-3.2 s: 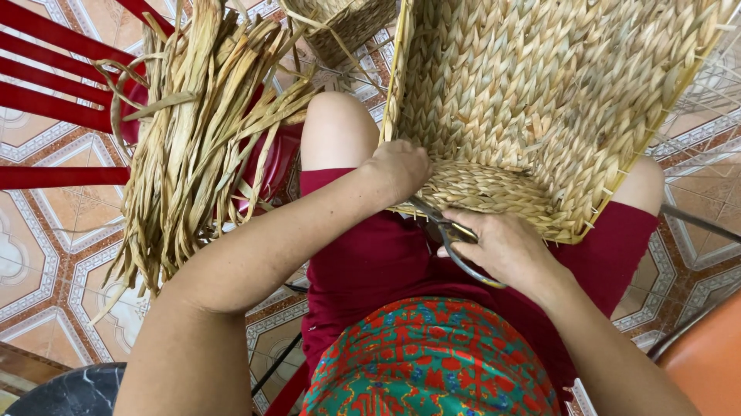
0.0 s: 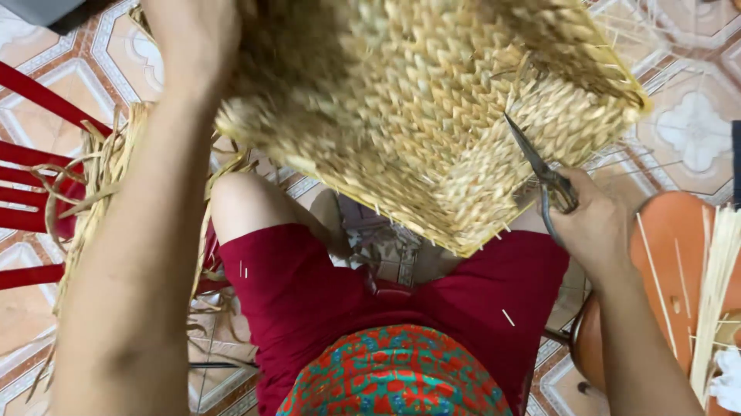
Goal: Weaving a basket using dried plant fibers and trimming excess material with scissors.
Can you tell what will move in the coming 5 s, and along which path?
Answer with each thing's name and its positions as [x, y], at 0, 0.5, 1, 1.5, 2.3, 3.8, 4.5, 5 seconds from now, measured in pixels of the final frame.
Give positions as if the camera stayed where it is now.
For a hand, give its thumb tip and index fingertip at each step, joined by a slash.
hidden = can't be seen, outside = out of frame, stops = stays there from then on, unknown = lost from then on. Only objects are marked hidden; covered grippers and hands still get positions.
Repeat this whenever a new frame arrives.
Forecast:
large woven basket with yellow rim: hidden [386, 116] [396, 150] [410, 146] [390, 156] [394, 158] [417, 137] [420, 116]
metal scissors: [544, 177] [541, 151] [570, 129] [579, 142] [569, 150] [518, 152] [463, 207] [460, 210]
right hand: [539, 196]/[557, 174] [531, 163]/[546, 142] [547, 145]/[560, 127] [550, 154]/[567, 137] [537, 157]/[554, 140] [509, 158]/[495, 167] [466, 237]/[478, 207] [462, 237]/[474, 205]

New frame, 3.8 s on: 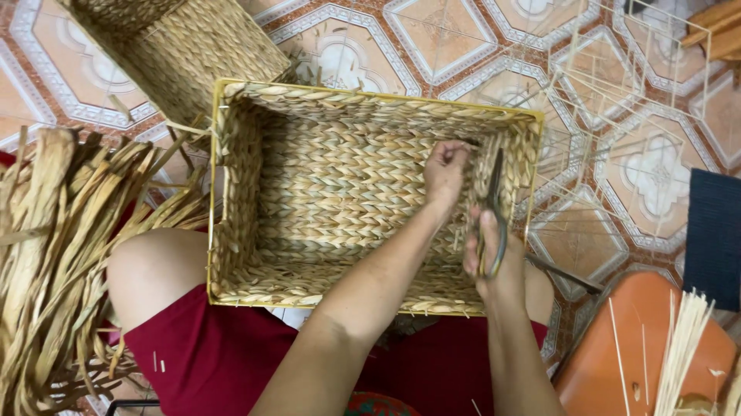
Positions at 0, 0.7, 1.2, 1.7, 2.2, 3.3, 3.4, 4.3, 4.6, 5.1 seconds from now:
large woven basket with yellow rim: [365, 196] [390, 179] [393, 178] [388, 168] [385, 161] [380, 166] [380, 166] [378, 168] [369, 174] [373, 172]
metal scissors: [492, 208] [432, 259] [429, 258] [426, 251] [443, 252] [455, 253] [455, 253] [483, 289] [497, 294] [490, 292]
left hand: [466, 151]/[470, 149] [378, 72]/[386, 71] [363, 102]/[383, 95] unknown
right hand: [483, 216]/[468, 218] [433, 292]/[448, 260] [430, 287]/[444, 254] [424, 276]/[439, 247] [439, 273]/[448, 245] [456, 277]/[465, 250] [454, 275]/[462, 248] [482, 311]/[492, 279] [495, 309]/[503, 281] [487, 308]/[500, 280]

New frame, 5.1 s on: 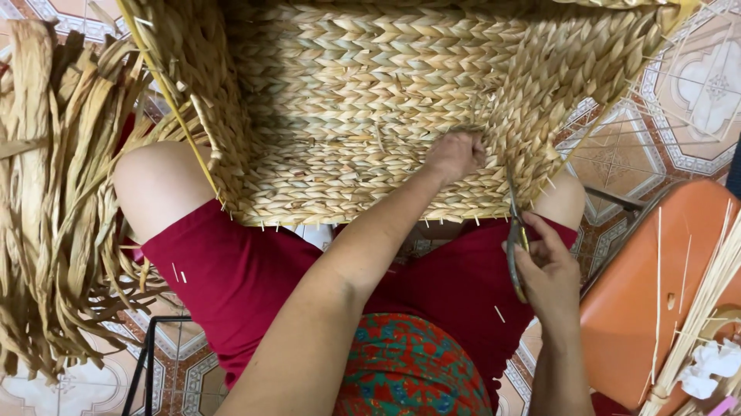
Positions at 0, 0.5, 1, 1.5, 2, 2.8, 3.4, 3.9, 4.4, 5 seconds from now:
large woven basket with yellow rim: [382, 98] [390, 94] [394, 91] [405, 83] [406, 85] [413, 86] stops
metal scissors: [516, 229] [503, 198] [500, 199] [467, 200] [457, 189] [432, 182] [432, 183] [433, 198] [393, 203] [382, 204]
left hand: [482, 158]/[479, 158] [486, 156]/[483, 156] [475, 124]/[477, 126] [416, 147]/[415, 142] [422, 130]/[426, 136] [387, 135]/[390, 138] [372, 112]/[382, 121] [349, 151]/[349, 161] [351, 163]/[345, 163] [344, 148]/[341, 159]
right hand: [513, 247]/[528, 216] [492, 223]/[513, 197] [497, 222]/[511, 193] [468, 226]/[477, 189] [455, 206]/[463, 178] [433, 201]/[437, 175] [436, 197]/[435, 173] [428, 227]/[436, 187] [395, 235]/[399, 196] [387, 225]/[385, 194]

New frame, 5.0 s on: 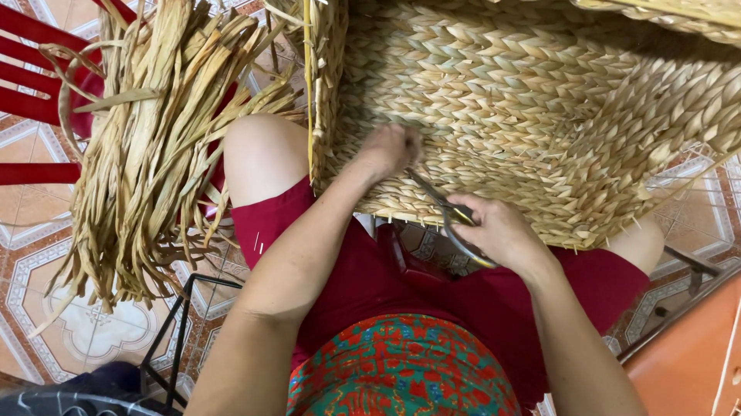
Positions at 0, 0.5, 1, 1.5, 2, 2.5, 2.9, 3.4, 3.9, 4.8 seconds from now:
metal scissors: [448, 209] [479, 212] [464, 209] [461, 186] [448, 173] [509, 214] [495, 243] [487, 239] [491, 229] [444, 212]
left hand: [420, 150]/[413, 160] [424, 156]/[417, 165] [392, 117]/[397, 117] [396, 130]/[395, 128] [400, 133]/[404, 127] [403, 162]/[414, 148] [434, 182]/[433, 188] [446, 178]/[444, 182] [387, 118]/[383, 120] [386, 154]/[383, 152]
right hand: [450, 229]/[451, 200] [471, 240]/[481, 207] [465, 229]/[467, 201] [448, 212]/[465, 180] [449, 191]/[453, 173] [499, 242]/[509, 207] [489, 279]/[499, 236] [493, 271]/[493, 227] [485, 263]/[499, 217] [453, 234]/[448, 202]

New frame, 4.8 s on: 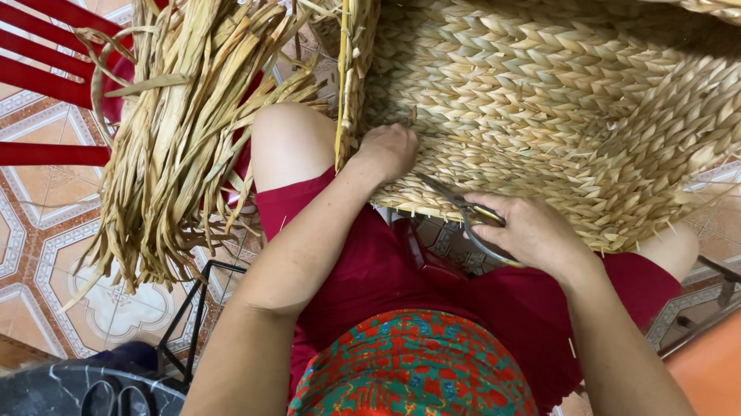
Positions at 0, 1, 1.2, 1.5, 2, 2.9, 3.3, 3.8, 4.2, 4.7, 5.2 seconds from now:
large woven basket with yellow rim: [527, 102] [532, 99] [530, 99] [529, 97] [533, 95] [534, 96] stops
metal scissors: [465, 209] [480, 213] [458, 215] [434, 209] [417, 204] [466, 194] [467, 195] [462, 194] [431, 179] [467, 181] [445, 174]
left hand: [407, 148]/[404, 146] [388, 153]/[395, 139] [383, 164]/[390, 150] [384, 157]/[388, 144] [382, 143]/[384, 124] [384, 146]/[388, 124] [392, 146]/[395, 130] [376, 150]/[377, 135] [395, 135]/[402, 120] [400, 130]/[402, 114] [407, 127]/[409, 116]
right hand: [474, 232]/[470, 199] [472, 240]/[480, 208] [458, 247]/[464, 211] [441, 236]/[440, 200] [427, 223]/[422, 192] [458, 222]/[469, 191] [458, 222]/[469, 192] [452, 222]/[464, 187] [434, 201]/[436, 171] [454, 207]/[468, 176] [434, 198]/[448, 173]

